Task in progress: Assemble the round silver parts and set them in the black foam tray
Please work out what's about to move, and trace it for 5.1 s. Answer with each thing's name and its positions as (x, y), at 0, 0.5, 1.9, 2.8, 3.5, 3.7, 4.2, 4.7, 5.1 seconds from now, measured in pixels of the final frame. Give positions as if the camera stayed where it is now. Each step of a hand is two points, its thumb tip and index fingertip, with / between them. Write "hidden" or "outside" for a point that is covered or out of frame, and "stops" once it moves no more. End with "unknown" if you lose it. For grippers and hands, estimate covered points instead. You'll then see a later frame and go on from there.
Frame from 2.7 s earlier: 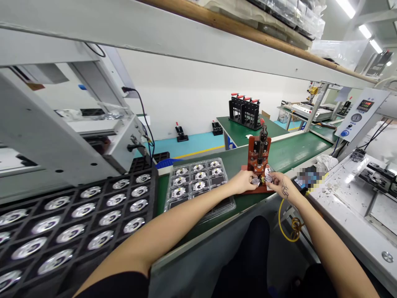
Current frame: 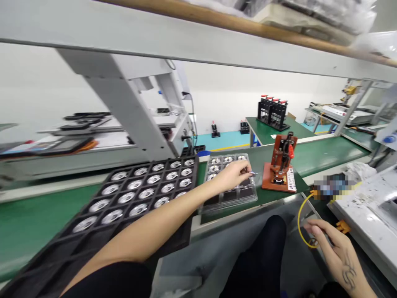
round silver part: (251, 174) (337, 212) outside outside stops
round silver part: hidden outside outside (396, 249) outside (371, 291) (358, 282) (357, 281) (366, 291)
left hand: (249, 174)/(248, 175) (335, 213)/(337, 218) outside (388, 266)/(389, 244) outside outside/(373, 295) (346, 290)/(362, 288) (345, 291)/(356, 284) outside/(367, 295)
right hand: (312, 228)/(306, 224) (329, 219)/(330, 204) outside outside outside (388, 293)/(375, 276) (376, 292)/(365, 278) outside outside

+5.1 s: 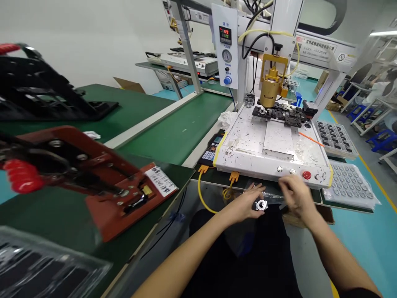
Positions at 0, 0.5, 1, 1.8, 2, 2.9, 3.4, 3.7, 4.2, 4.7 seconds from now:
round silver part: (261, 204) (253, 205) (251, 206) (254, 205) (251, 197) (247, 205) (261, 235) (253, 236) (251, 217) (249, 213)
small silver disc: hidden hidden hidden hidden hidden hidden hidden hidden (292, 211) (267, 207)
clear backing film: (273, 200) (264, 197) (263, 193) (272, 199) (262, 194) (268, 196) (303, 209) hidden hidden hidden
left hand: (262, 215)/(264, 204) (251, 213)/(259, 201) (250, 216)/(255, 206) (254, 216)/(256, 205) (251, 208)/(253, 196) (246, 214)/(248, 204) (257, 246)/(260, 233) (250, 247)/(252, 234) (255, 226)/(252, 212) (254, 221)/(249, 203)
right hand: (283, 183)/(279, 182) (260, 194)/(256, 192) (263, 200)/(257, 199) (287, 176)/(284, 173) (258, 192)/(253, 192) (265, 213)/(263, 212) (315, 203)/(318, 201) unknown

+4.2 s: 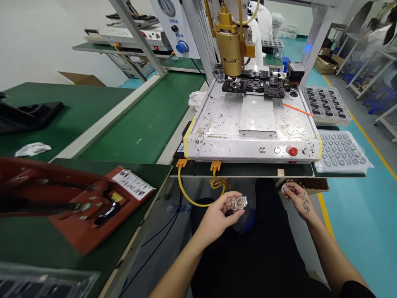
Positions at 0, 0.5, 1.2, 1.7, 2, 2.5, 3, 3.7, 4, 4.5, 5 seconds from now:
round silver part: (239, 203) (227, 205) (215, 212) (212, 214) (216, 214) (218, 214) (220, 212) (204, 211) (199, 216) (178, 227) (115, 224)
small silver disc: (285, 189) (252, 193) (241, 200) (233, 205) (228, 209) (227, 210) (227, 207) (215, 203) (211, 207) (198, 212) (167, 191)
left hand: (243, 211)/(241, 198) (234, 212)/(232, 192) (218, 210)/(227, 195) (217, 212)/(228, 195) (218, 214)/(229, 196) (222, 213)/(231, 195) (227, 215)/(230, 194) (215, 210)/(218, 205) (211, 212)/(213, 210) (199, 214)/(203, 212) outside
right hand: (284, 187)/(282, 187) (251, 192)/(255, 191) (240, 196)/(248, 202) (233, 201)/(243, 205) (228, 204)/(237, 209) (230, 204)/(239, 208) (230, 205)/(234, 202) (215, 206)/(220, 199) (211, 209)/(218, 202) (208, 217)/(183, 212) (172, 201)/(160, 186)

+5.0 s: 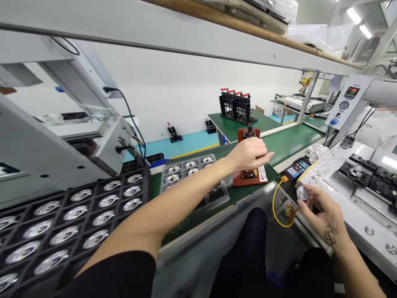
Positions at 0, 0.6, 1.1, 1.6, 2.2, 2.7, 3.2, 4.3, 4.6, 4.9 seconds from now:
round silver part: (249, 174) (249, 174) (242, 172) (191, 165) (150, 171) (37, 245) (125, 246) hidden hidden hidden
round silver part: (302, 194) (270, 174) (255, 170) (248, 172) (244, 177) (244, 177) (244, 177) hidden hidden hidden
small silver disc: (302, 194) (271, 175) (256, 171) hidden hidden hidden hidden hidden hidden hidden
red-handled press lever: (253, 147) (249, 115) (249, 115) (249, 115) (254, 114) (254, 128) (255, 145) hidden hidden hidden
left hand: (274, 152)/(257, 160) (243, 166)/(241, 168) (244, 176)/(244, 173) (196, 170)/(195, 163) (145, 175)/(147, 165) (47, 243)/(43, 243) (139, 238)/(141, 241) unknown
right hand: (300, 201)/(301, 188) (268, 179)/(270, 172) (253, 175)/(255, 171) (248, 176)/(246, 170) (268, 93)/(258, 117) unknown

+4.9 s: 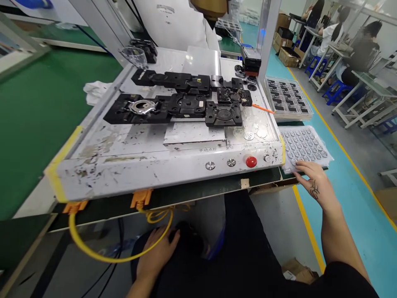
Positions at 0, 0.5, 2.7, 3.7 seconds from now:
clear sheet of silver discs: hidden hidden (299, 151) (308, 151)
right hand: (296, 173)/(293, 170) (296, 173)/(292, 174) (319, 131)/(317, 130) (300, 163)/(299, 165)

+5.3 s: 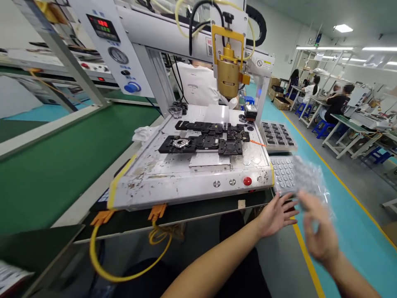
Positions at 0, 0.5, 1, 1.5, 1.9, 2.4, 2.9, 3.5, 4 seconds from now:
round silver part: hidden hidden hidden hidden hidden hidden hidden (107, 265) (208, 170)
clear sheet of silver discs: (310, 184) (238, 265) (211, 228) (210, 216) (207, 220) stops
right hand: (306, 217)/(299, 214) (262, 259)/(266, 235) (241, 218)/(240, 227) (241, 214)/(240, 226) (229, 248)/(233, 250) outside/(192, 291) unknown

